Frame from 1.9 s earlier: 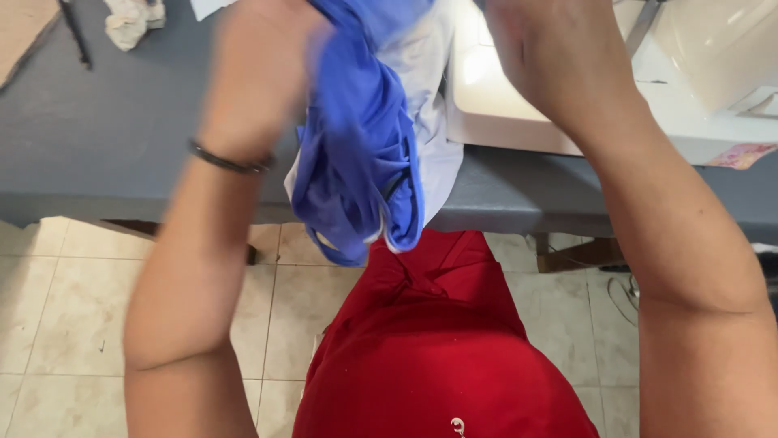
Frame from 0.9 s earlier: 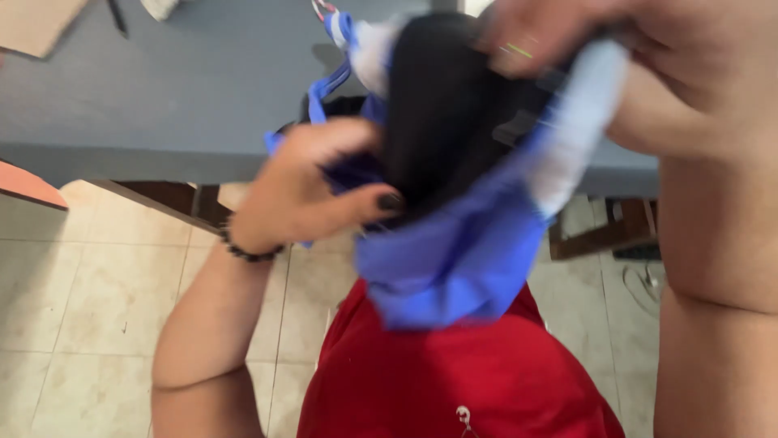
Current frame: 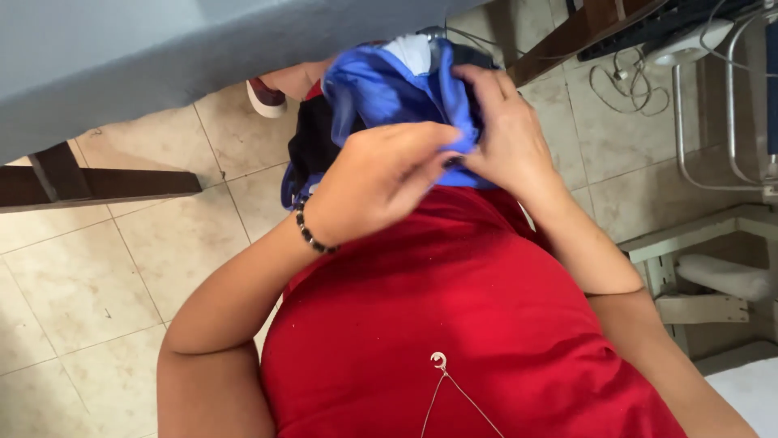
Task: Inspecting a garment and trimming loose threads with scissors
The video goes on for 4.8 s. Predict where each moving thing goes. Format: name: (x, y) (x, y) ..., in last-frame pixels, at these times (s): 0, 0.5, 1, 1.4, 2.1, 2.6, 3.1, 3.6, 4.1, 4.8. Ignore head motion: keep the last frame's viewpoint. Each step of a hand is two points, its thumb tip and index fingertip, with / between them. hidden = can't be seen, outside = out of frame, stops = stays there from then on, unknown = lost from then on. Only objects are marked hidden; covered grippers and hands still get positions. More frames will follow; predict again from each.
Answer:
blue, white and black garment: (389, 109) (505, 135) (343, 119) (477, 130) (422, 171) (419, 177) (404, 179) (395, 181) stops
left hand: (445, 160)/(462, 142) (506, 184)/(522, 35) (127, 86)/outside (305, 194)/(298, 185) (378, 228)/(390, 224) (412, 237)/(406, 227) (406, 243)/(394, 212) (398, 246)/(416, 226) (403, 241)/(406, 226) (405, 238)/(424, 237)
right hand: (435, 142)/(456, 69) outside/(600, 5) (569, 96)/(542, 79) (562, 136)/(540, 134) (512, 171)/(517, 162) (488, 190)/(475, 187) (454, 225)/(444, 205) (430, 240)/(418, 218) (435, 226)/(430, 213) (432, 221)/(439, 218)

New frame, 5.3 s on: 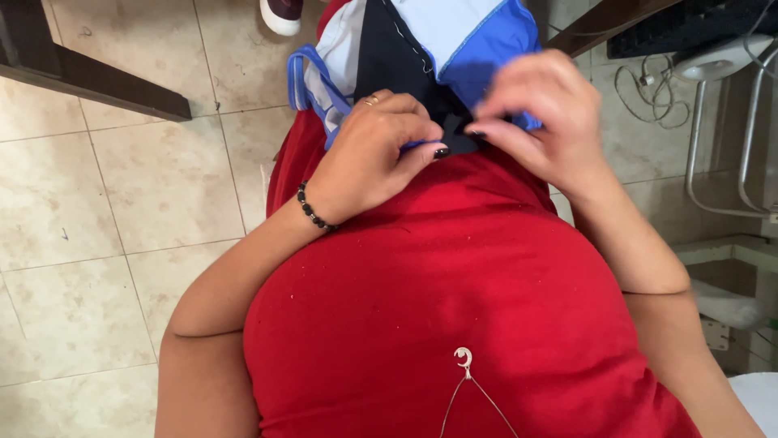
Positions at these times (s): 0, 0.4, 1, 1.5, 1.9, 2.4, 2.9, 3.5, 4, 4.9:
blue, white and black garment: (425, 61) (423, 66) (429, 71) (435, 76) (437, 72) (458, 68) (458, 40) (435, 61) (418, 51) (423, 35)
left hand: (438, 145)/(439, 147) (444, 157)/(434, 167) (452, 182)/(442, 158) (437, 159)/(434, 155) (430, 152)/(424, 147) (420, 91)/(418, 89) (404, 58)/(429, 39) (398, 75)/(414, 69) (400, 82)/(407, 76) (439, 90)/(432, 71)
right hand: (469, 124)/(481, 109) (447, 165)/(444, 141) (452, 174)/(451, 158) (520, 107)/(493, 99) (482, 153)/(482, 144) (508, 115)/(508, 98) (511, 59)/(525, 63) (493, 100)/(496, 80) (438, 99)/(433, 78) (450, 55)/(452, 43)

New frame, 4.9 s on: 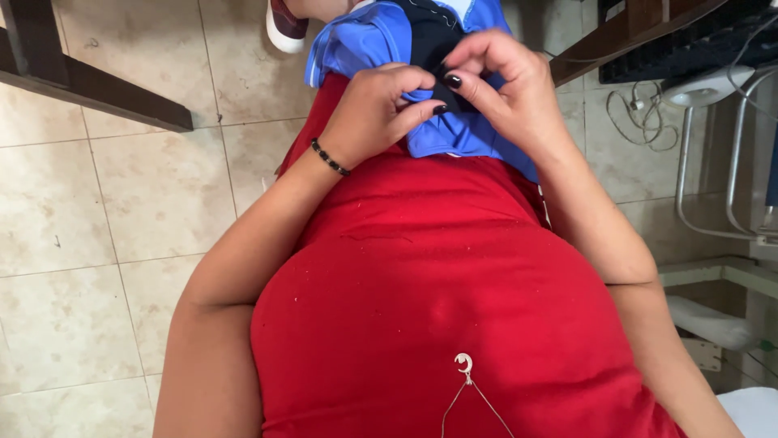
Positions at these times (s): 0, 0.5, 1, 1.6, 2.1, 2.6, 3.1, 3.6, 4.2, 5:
blue, white and black garment: (425, 55) (431, 77) (439, 86) (441, 88) (441, 76) (439, 74) (430, 77) (476, 101) (443, 82) (442, 86)
left hand: (439, 106)/(433, 89) (443, 110)/(436, 82) (446, 110)/(440, 94) (426, 104)/(433, 96) (444, 114)/(452, 111) (463, 129)/(445, 127) (436, 136)/(423, 136) (465, 57)/(464, 49) (433, 98)/(440, 98) (439, 106)/(442, 104)
right hand: (451, 74)/(453, 63) (451, 100)/(444, 78) (455, 103)/(458, 87) (458, 113)/(463, 98) (466, 109)/(470, 99) (460, 103)/(463, 97) (447, 126)/(440, 113) (487, 62)/(478, 60) (464, 121)/(473, 103) (450, 100)/(438, 110)

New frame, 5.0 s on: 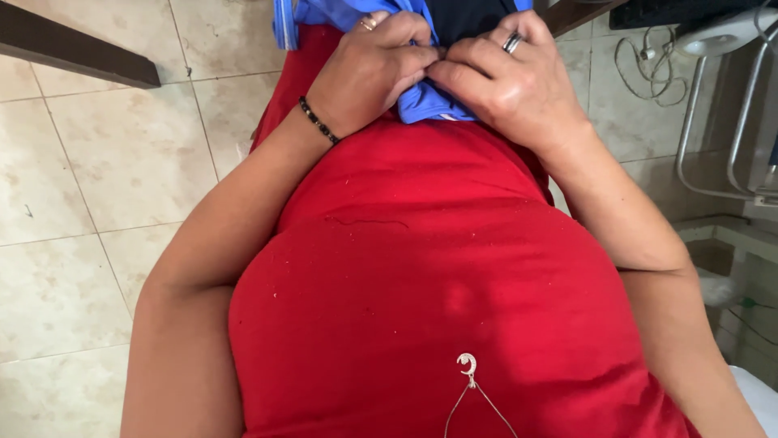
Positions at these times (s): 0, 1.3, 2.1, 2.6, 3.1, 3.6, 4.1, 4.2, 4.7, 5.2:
blue, white and black garment: (438, 36) (422, 17) (428, 25) (427, 26) (423, 29) (472, 11) (463, 29) (462, 27) (543, 8) outside
left hand: (433, 61)/(437, 59) (438, 61)/(420, 44) (433, 79)/(430, 48) (438, 84)/(434, 49) (430, 86)/(427, 60) (463, 63)/(465, 59) (473, 49)/(476, 50) (469, 43)/(477, 36) (454, 4)/outside outside
right hand: (447, 55)/(433, 67) (448, 74)/(461, 74) (440, 105)/(465, 90) (451, 83)/(454, 62) (465, 64)/(464, 63) (487, 72)/(487, 69) (496, 59)/(497, 58) (505, 55)/(508, 58) outside outside

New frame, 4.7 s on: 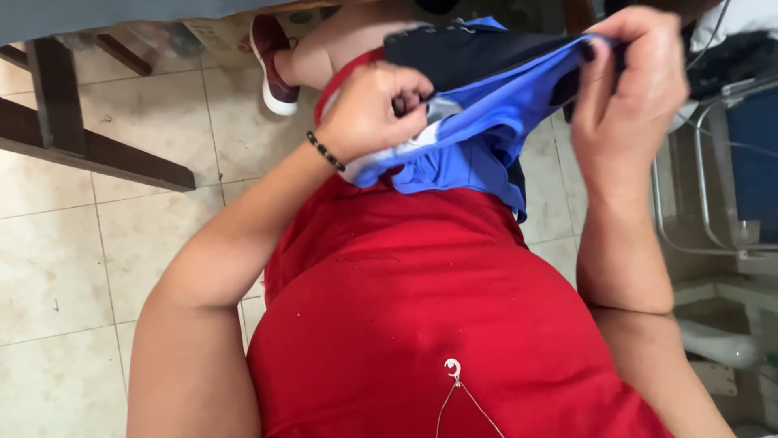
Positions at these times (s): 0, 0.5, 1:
blue, white and black garment: (474, 109) (491, 94) (461, 116)
left hand: (421, 112)/(429, 103) (405, 84)/(408, 83) (411, 102)/(436, 53)
right hand: (604, 38)/(600, 36) outside (476, 17)/(491, 18)

